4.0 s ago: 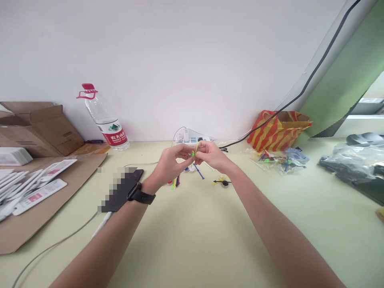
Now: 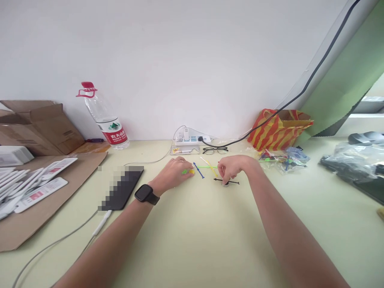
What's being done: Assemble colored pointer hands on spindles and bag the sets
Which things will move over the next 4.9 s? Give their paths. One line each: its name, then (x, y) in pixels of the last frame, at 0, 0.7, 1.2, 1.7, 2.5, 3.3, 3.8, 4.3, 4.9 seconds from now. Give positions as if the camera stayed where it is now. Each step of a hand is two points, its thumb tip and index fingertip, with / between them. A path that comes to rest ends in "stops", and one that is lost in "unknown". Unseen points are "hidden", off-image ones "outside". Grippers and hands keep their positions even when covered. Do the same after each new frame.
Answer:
black pointer hand: (226, 181) (211, 161) (198, 147) (205, 158) (214, 173) stops
black round spindle base: (226, 182) (209, 161) (194, 153) (192, 165) hidden (183, 178) stops
red pointer hand: hidden hidden hidden hidden (223, 164) (199, 149) (195, 150) (200, 147) (205, 170)
red round spindle base: hidden hidden hidden hidden (228, 166) (198, 149) (194, 152) (195, 160) hidden
left hand: (194, 174)/(196, 171) (187, 173)/(192, 162) (197, 158)/(200, 147) (198, 171)/(193, 170) (188, 179)/(191, 168) (201, 161)/(202, 149) (198, 157)/(197, 153) (198, 163)/(197, 163) (197, 180)/(199, 166)
right hand: (226, 187)/(225, 178) (210, 163)/(209, 161) (195, 153)/(195, 151) unknown

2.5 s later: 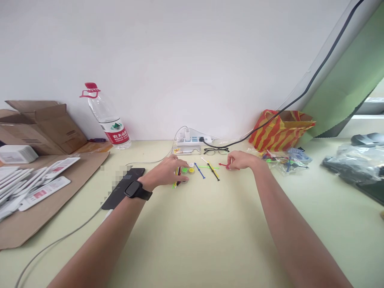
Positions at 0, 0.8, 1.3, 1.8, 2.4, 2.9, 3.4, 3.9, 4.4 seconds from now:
green pointer hand: (206, 167) hidden hidden hidden hidden (208, 178) hidden hidden hidden
yellow pointer hand: (214, 170) (214, 170) hidden hidden hidden (210, 181) (201, 184) (201, 183) (198, 181)
black pointer hand: (214, 172) (214, 172) (214, 172) (214, 172) (214, 172) (206, 182) (197, 185) (197, 183) (194, 181)
red pointer hand: (224, 165) (199, 150) (196, 150) (200, 148) (205, 170) (204, 173) hidden hidden hidden
red round spindle base: (228, 166) (198, 150) (194, 152) (195, 160) hidden hidden hidden hidden hidden
left hand: (189, 179)/(191, 168) (201, 162)/(202, 149) (198, 157)/(197, 153) (198, 164)/(197, 163) (197, 180)/(199, 166) (197, 178)/(197, 175) (205, 199)/(204, 160) (205, 195)/(204, 162) (206, 194)/(205, 162)
right hand: (230, 170)/(230, 167) (192, 158)/(202, 151) (195, 151)/(192, 153) (199, 158)/(197, 156) (200, 167)/(206, 162) (204, 177)/(201, 170) (201, 170)/(198, 165) (199, 168)/(190, 164) (198, 168)/(191, 166)

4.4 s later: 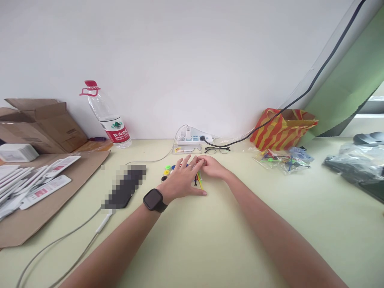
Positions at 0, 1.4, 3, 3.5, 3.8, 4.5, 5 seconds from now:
small clear plastic bag: (272, 158) (272, 158) (246, 163) (244, 144) (241, 130) (263, 145) (247, 145)
yellow pointer hand: hidden hidden hidden (225, 155) (223, 176) (225, 181) (220, 159)
yellow round spindle base: hidden hidden hidden hidden (223, 178) (223, 182) (219, 161)
red pointer hand: hidden hidden hidden (230, 148) (233, 157) (242, 181) (242, 181)
black pointer hand: hidden hidden hidden (236, 157) (238, 167) (244, 193) (244, 193)
left hand: (207, 193)/(206, 161) (185, 168)/(188, 161) (236, 180)/(226, 161) (240, 178)/(216, 157) (236, 182)/(222, 161) (229, 181)/(233, 176) (227, 160)/(227, 157)
right hand: (199, 167)/(192, 165) (191, 175)/(194, 173) (246, 160)/(246, 157) (241, 133)/(234, 126) (249, 123)/(245, 120) (272, 145)/(269, 139) (250, 146)/(251, 144)

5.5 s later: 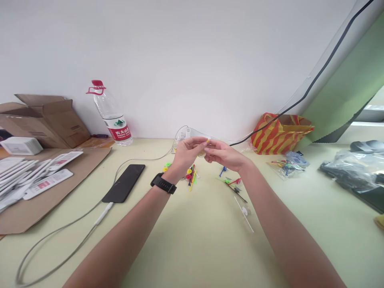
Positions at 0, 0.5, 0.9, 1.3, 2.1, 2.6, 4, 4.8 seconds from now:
yellow pointer hand: (208, 143) (209, 145) (205, 151) (207, 151) hidden hidden hidden hidden
yellow round spindle base: (211, 155) (207, 149) (206, 151) (205, 154) (204, 171) hidden (204, 171) (201, 165)
blue pointer hand: (222, 171) (222, 171) (222, 171) (222, 171) hidden hidden hidden (211, 148)
blue round spindle base: (224, 169) (224, 169) (224, 169) (224, 169) hidden hidden hidden (212, 145)
left hand: (209, 144)/(208, 142) (212, 154)/(209, 147) (209, 153)/(209, 151) (209, 158)/(208, 156) (192, 186)/(203, 165) (191, 191)/(199, 167) (200, 185)/(196, 177) (209, 150)/(210, 146)
right hand: (205, 151)/(200, 147) (206, 143)/(207, 144) (202, 148)/(200, 152) (207, 156)/(202, 154) (203, 166)/(200, 165) (200, 171)/(201, 171) (207, 169)/(207, 168) (211, 149)/(209, 138)

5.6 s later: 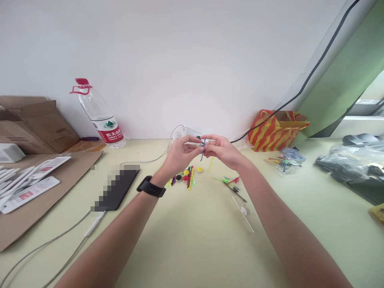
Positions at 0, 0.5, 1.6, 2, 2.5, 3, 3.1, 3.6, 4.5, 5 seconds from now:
blue pointer hand: (203, 150) (209, 151) (218, 161) stops
blue round spindle base: (203, 148) (204, 155) (204, 170) stops
green pointer hand: (229, 183) (229, 183) (228, 182) (220, 161) (205, 145) (206, 149) (205, 152) hidden hidden hidden
green round spindle base: (226, 180) (226, 180) (227, 182) (219, 165) (202, 149) (203, 154) (203, 158) (203, 175) hidden hidden
red pointer hand: (234, 179) (234, 179) (234, 179) (234, 179) (234, 179) (234, 179) (234, 179) (234, 179) (217, 159) (212, 159)
red round spindle base: (236, 180) (236, 180) (236, 180) (236, 180) (236, 180) (236, 180) (236, 180) (236, 180) (219, 156) (214, 157)
left hand: (205, 149)/(202, 143) (207, 161)/(205, 159) (211, 182)/(208, 176) (212, 175)/(209, 164) (206, 152)/(205, 146) (210, 159)/(208, 159) (208, 163)/(205, 164) (206, 180)/(207, 175) (202, 173)/(203, 172) (209, 165)/(212, 158)
right hand: (204, 149)/(200, 139) (209, 153)/(204, 152) (225, 179)/(227, 173) (223, 168)/(221, 166) (206, 151)/(203, 147) (207, 158)/(205, 157) (207, 159)/(204, 158) (228, 170)/(230, 166) (211, 165)/(211, 162) (201, 161)/(201, 158)

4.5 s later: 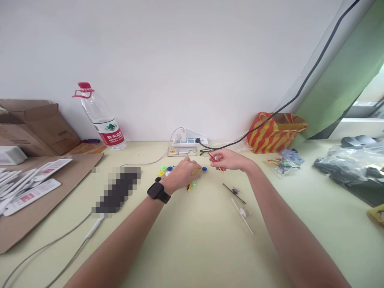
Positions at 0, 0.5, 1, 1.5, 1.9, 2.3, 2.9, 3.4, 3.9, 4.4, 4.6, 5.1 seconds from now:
red pointer hand: (216, 162) (211, 161) (210, 161) (227, 160) hidden hidden hidden (233, 172) stops
red round spindle base: (218, 158) (213, 159) (207, 159) (215, 181) (206, 174) stops
black pointer hand: (234, 193) (234, 193) (234, 193) (234, 193) (234, 193) (230, 180) (218, 182) (214, 167) (205, 151) (207, 154) (209, 153) (229, 172)
black round spindle base: (235, 190) (235, 190) (235, 190) (235, 190) (235, 190) (230, 179) (218, 182) (213, 167) (204, 150) (205, 158) (203, 163) (202, 182)
left hand: (202, 175)/(203, 173) (208, 166)/(211, 160) (211, 163)/(213, 159) (216, 182)/(216, 182) (207, 178)/(208, 175) (204, 178)/(206, 168) (204, 178)/(201, 167) (207, 167)/(207, 157) (205, 152)/(204, 147) (206, 163)/(210, 161) (205, 170)/(204, 169) (203, 186)/(204, 185)
right hand: (210, 167)/(211, 164) (201, 163)/(201, 160) (208, 160)/(206, 160) (225, 166)/(222, 162) (235, 193)/(233, 183) (236, 180)/(227, 175) (223, 183)/(213, 183) (216, 168)/(209, 164) (207, 151)/(205, 149) (208, 162)/(206, 157) (210, 163)/(206, 159) (224, 168)/(223, 160)

